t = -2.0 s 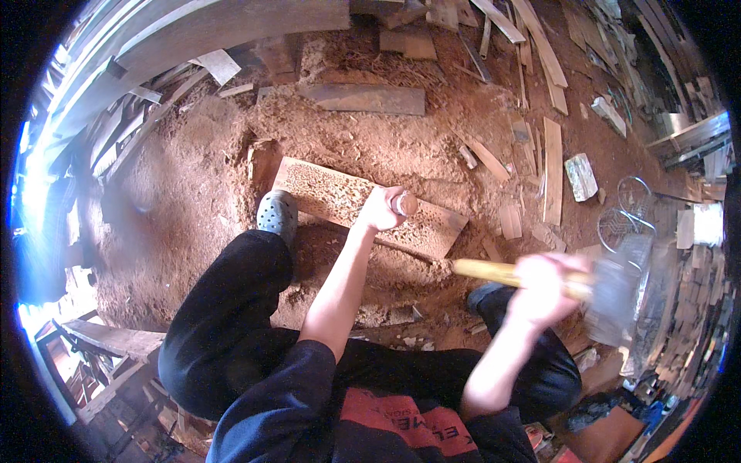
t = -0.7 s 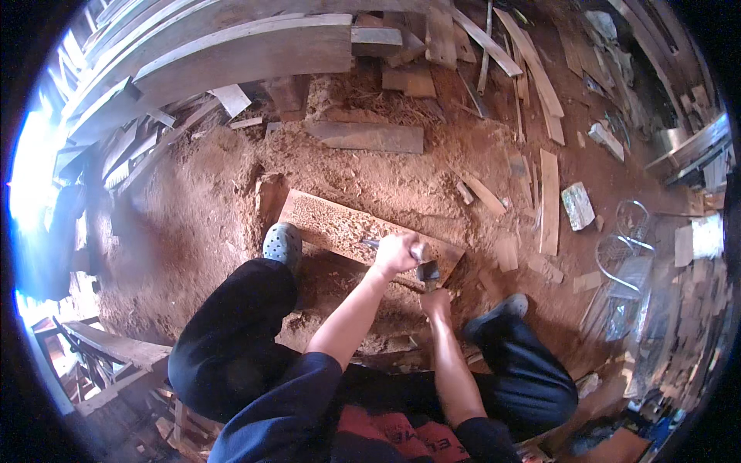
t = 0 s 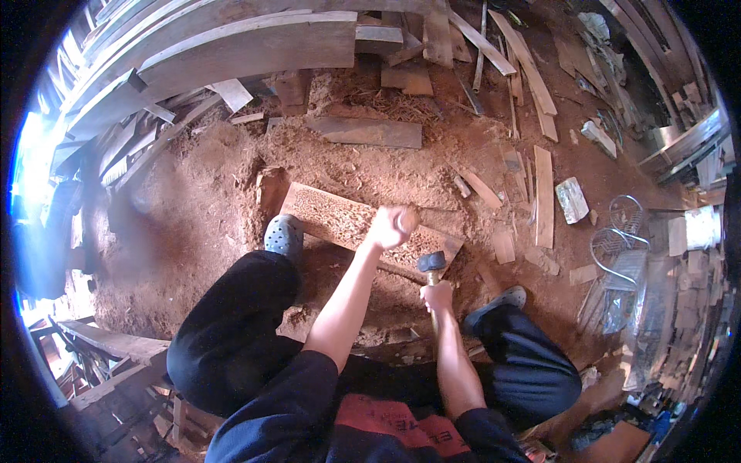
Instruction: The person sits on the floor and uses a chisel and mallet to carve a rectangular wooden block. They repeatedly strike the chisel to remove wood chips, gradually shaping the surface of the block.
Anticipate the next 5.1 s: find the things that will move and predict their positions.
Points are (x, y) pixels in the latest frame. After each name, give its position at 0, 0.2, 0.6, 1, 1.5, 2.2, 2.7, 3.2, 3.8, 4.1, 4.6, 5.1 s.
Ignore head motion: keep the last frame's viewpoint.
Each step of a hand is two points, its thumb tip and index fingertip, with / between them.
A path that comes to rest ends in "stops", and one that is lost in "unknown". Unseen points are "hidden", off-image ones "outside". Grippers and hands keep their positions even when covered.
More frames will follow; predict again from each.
wooden-handled chisel: (402, 221) (420, 241) (423, 239) (412, 241) (358, 210) (439, 222) (423, 234) (430, 231) (425, 237) (363, 210) (465, 266) (432, 245)
metal-headed mallet with yellow handle: (433, 278) (493, 273) (522, 303) (568, 308) (452, 278) (441, 285) (470, 269) (472, 262) (469, 266) (443, 280) (457, 277) (473, 273)
left hand: (418, 233)/(416, 224) (425, 250)/(423, 239) (429, 247)/(426, 237) (421, 247)/(417, 239) (374, 223)/(371, 216) (445, 235)/(444, 225) (435, 244)/(429, 236) (443, 240)/(438, 232) (438, 243)/(434, 235) (384, 215)/(377, 208) (465, 272)/(465, 260) (433, 256)/(431, 245)
right hand: (428, 293)/(431, 297) (472, 280)/(480, 279) (494, 281)/(500, 282) (537, 280)/(547, 283) (442, 288)/(448, 290) (433, 294)/(436, 299) (459, 272)/(463, 277) (465, 273)/(468, 277) (461, 276)/(463, 282) (440, 290)/(441, 294) (430, 292)/(431, 297) (456, 278)/(459, 280)

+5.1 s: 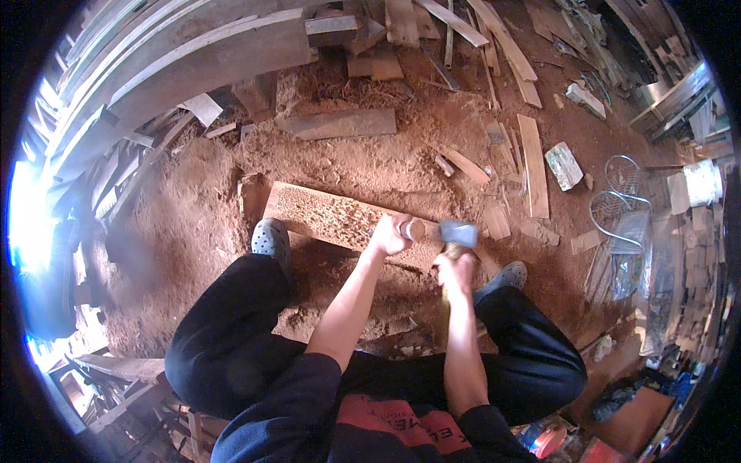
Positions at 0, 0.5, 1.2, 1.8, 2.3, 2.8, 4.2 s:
wooden-handled chisel: (406, 229) (399, 233) (399, 231) (369, 208) (394, 222) (406, 218) (400, 222)
metal-headed mallet with yellow handle: (455, 251) (436, 253) (453, 256) (426, 267) (426, 268) (573, 280) (426, 266)
left hand: (410, 240)/(406, 229) (413, 238)/(410, 228) (403, 239)/(401, 229) (374, 210)/(372, 203) (400, 229)/(405, 221) (415, 226)/(412, 218) (406, 229)/(405, 224)
right hand: (438, 259)/(442, 261) (440, 260)/(445, 261) (435, 267)/(439, 273) (423, 277)/(425, 282) (416, 280)/(420, 286) (550, 255)/(561, 261) (425, 277)/(429, 279)

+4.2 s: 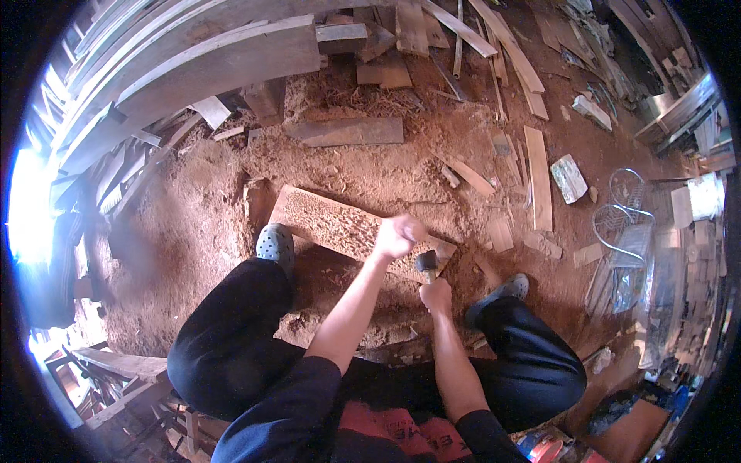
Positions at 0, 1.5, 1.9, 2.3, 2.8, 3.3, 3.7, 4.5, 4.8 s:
wooden-handled chisel: (408, 231) (398, 230) (396, 232) (384, 224) (409, 230) (340, 209) (406, 227) (383, 219) (392, 261)
metal-headed mallet with yellow handle: (431, 275) (458, 251) (440, 245) (435, 278) (431, 282) (432, 280) (437, 279) (431, 284) (432, 283)
left hand: (413, 239)/(412, 234) (408, 240)/(405, 231) (404, 241)/(401, 233) (394, 233)/(391, 227) (427, 236)/(426, 224) (359, 216)/(354, 212) (411, 234)/(405, 227) (387, 230)/(388, 218) (408, 266)/(412, 259)
right hand: (430, 287)/(433, 289) (447, 266)/(452, 265) (425, 257)/(428, 261) (428, 290)/(430, 295) (426, 290)/(432, 294) (431, 288)/(435, 294) (430, 292)/(433, 296) stops

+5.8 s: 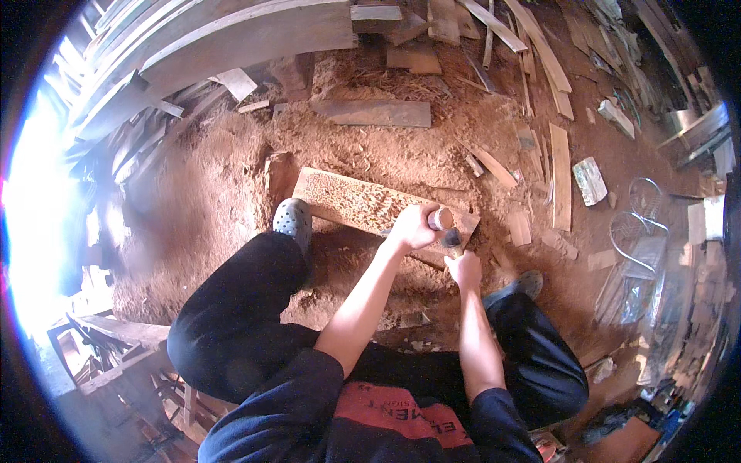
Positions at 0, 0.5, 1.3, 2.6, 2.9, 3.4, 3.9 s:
wooden-handled chisel: (430, 220) (405, 221) (397, 215) (400, 211) (385, 205) (372, 178) (413, 218)
left hand: (443, 232)/(439, 216) (421, 227)/(416, 216) (417, 220)/(415, 209) (423, 217)/(414, 206) (401, 215)/(398, 208) (382, 194)/(378, 191) (417, 224)/(420, 213)
right hand: (445, 258)/(459, 260) (435, 259)/(440, 267) (441, 250)/(448, 250) (440, 260)/(445, 264) (444, 260)/(447, 264) (440, 266)/(442, 267) (436, 259)/(441, 261)

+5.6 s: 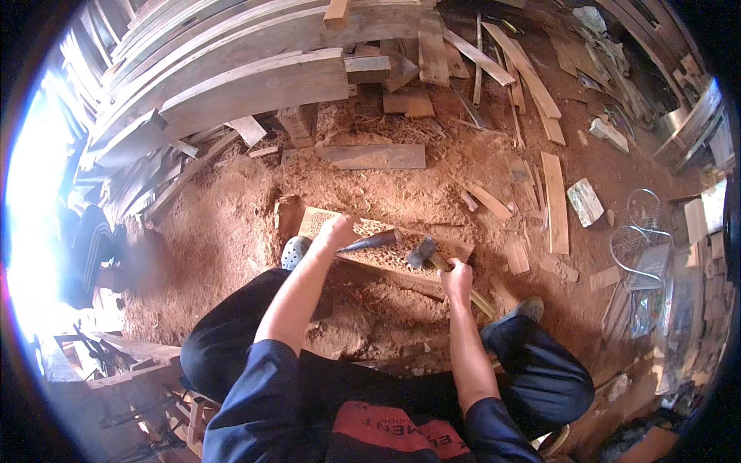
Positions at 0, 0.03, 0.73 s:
left hand: (364, 240)/(363, 223) (360, 237)/(360, 219) (194, 331)/(191, 329)
right hand: (445, 272)/(451, 263) (444, 273)/(451, 264) (474, 242)/(476, 239)

